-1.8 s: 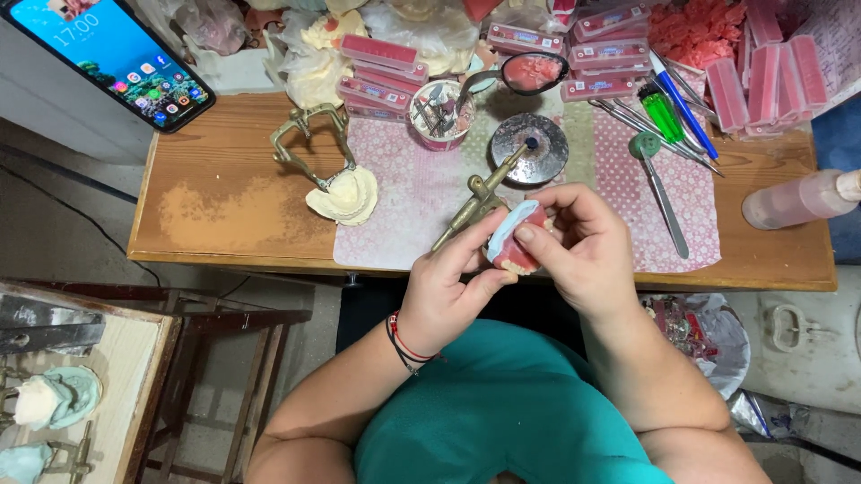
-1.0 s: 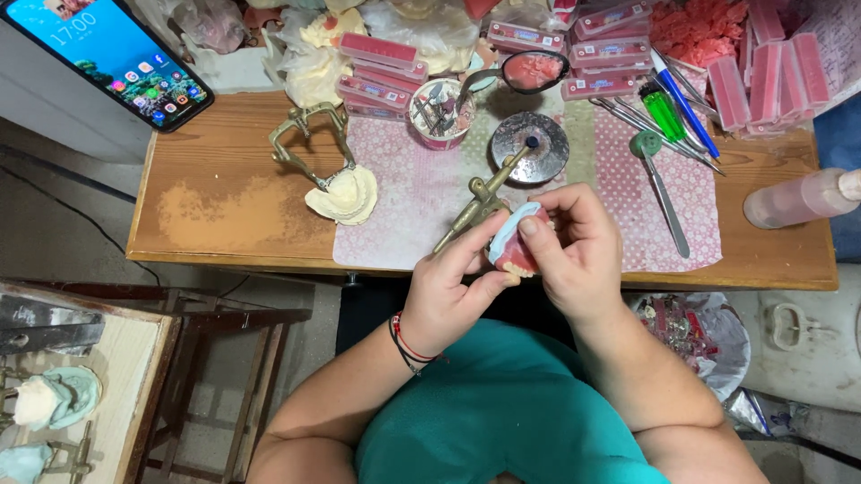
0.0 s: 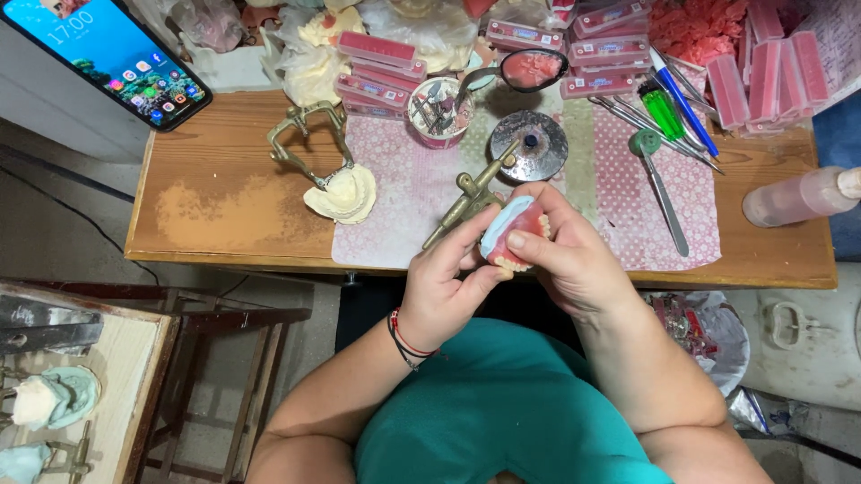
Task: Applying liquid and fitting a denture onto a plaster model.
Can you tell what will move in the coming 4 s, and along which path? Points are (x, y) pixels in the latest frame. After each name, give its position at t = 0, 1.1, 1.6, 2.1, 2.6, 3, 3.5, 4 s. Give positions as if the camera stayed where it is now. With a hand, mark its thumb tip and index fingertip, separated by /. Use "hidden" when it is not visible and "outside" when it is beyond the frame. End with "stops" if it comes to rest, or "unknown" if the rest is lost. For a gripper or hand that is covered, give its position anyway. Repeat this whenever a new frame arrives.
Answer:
denture on plaster model with brass articulator arm: (509, 230) (509, 229) (509, 228) (507, 227) (504, 224) (501, 221) (460, 194) (454, 192)
left hand: (507, 270)/(491, 211) (505, 268)/(490, 209) (507, 268)/(489, 209) (505, 269)/(487, 209) (502, 263)/(486, 204) (500, 260)/(483, 197) (460, 236)/(437, 175) (454, 231)/(435, 173)
right hand: (510, 234)/(513, 203) (510, 231)/(518, 207) (509, 226)/(519, 201) (517, 233)/(502, 198) (517, 224)/(503, 204) (526, 215)/(525, 167) (556, 32)/(581, 46) (550, 40)/(565, 45)

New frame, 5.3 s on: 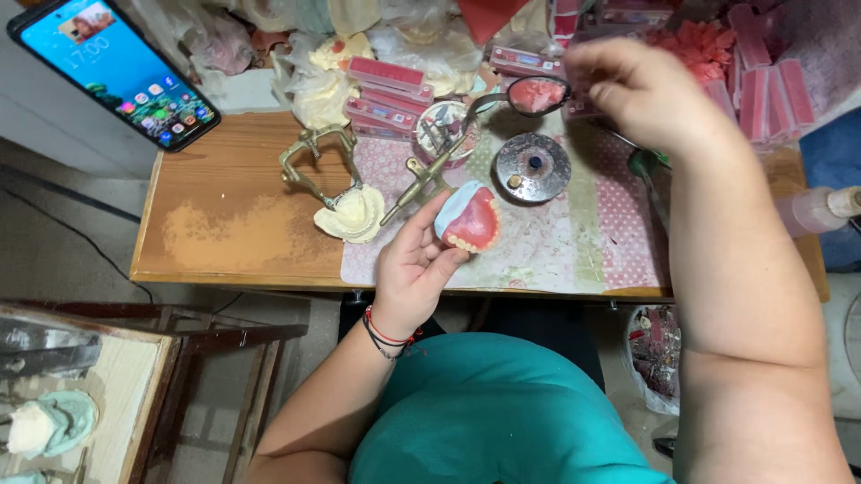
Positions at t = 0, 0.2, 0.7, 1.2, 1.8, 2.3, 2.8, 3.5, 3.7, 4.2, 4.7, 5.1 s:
denture on plaster model with brass articulator arm: (464, 215) (463, 215) (460, 215) (462, 217) (503, 261) (516, 269) (510, 270) (500, 254) (475, 255) (495, 270) (519, 256) (519, 285)
black ladle with pink wax: (534, 94) (538, 108) (539, 132) stops
left hand: (464, 253)/(444, 195) (462, 253)/(440, 196) (461, 252)/(438, 192) (461, 253)/(437, 192) (502, 298)/(497, 239) (501, 296)/(513, 264) (497, 289)/(508, 260) (486, 262)/(477, 207) (465, 262)/(462, 209) (507, 288)/(492, 240) (524, 285)/(508, 201) (526, 294)/(536, 241)
right hand: (599, 93)/(568, 55) (605, 111)/(571, 96) (551, 206)/(572, 174) (561, 190)/(577, 154) (537, 261)/(527, 228) (541, 285)/(548, 254) (536, 288)/(546, 260) (514, 286)/(522, 265) (523, 306)/(529, 280) (501, 298)/(518, 231) (543, 288)/(554, 229) (544, 312)/(550, 258)

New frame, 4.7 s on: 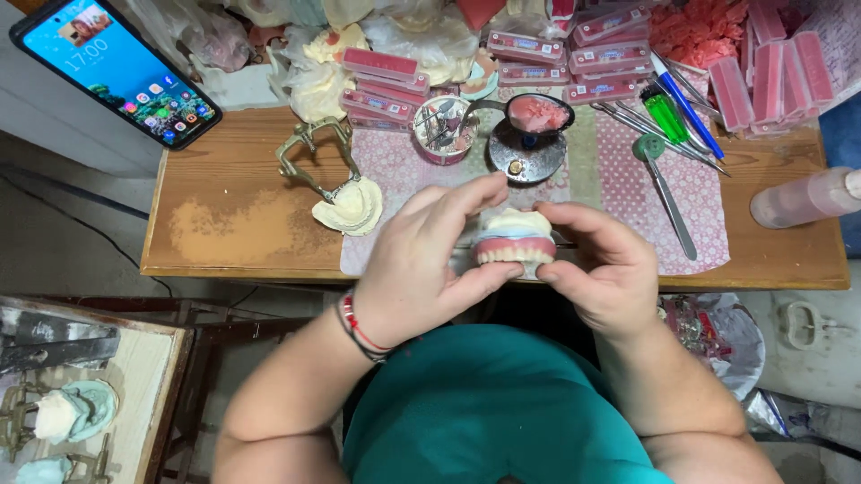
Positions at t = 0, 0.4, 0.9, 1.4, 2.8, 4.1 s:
denture on plaster model with brass articulator arm: (514, 239) (513, 268) (511, 272) (522, 275) (526, 246) (503, 238)
left hand: (517, 268)/(499, 182) (518, 277)/(528, 222) (499, 257)/(516, 241) (514, 259)/(532, 238) (509, 230)/(526, 209) (501, 238)/(509, 200)
right hand: (541, 272)/(553, 211) (539, 296)/(545, 240) (553, 298)/(556, 241) (556, 298)/(545, 227) (517, 281)/(526, 206) (633, 220)/(605, 253)

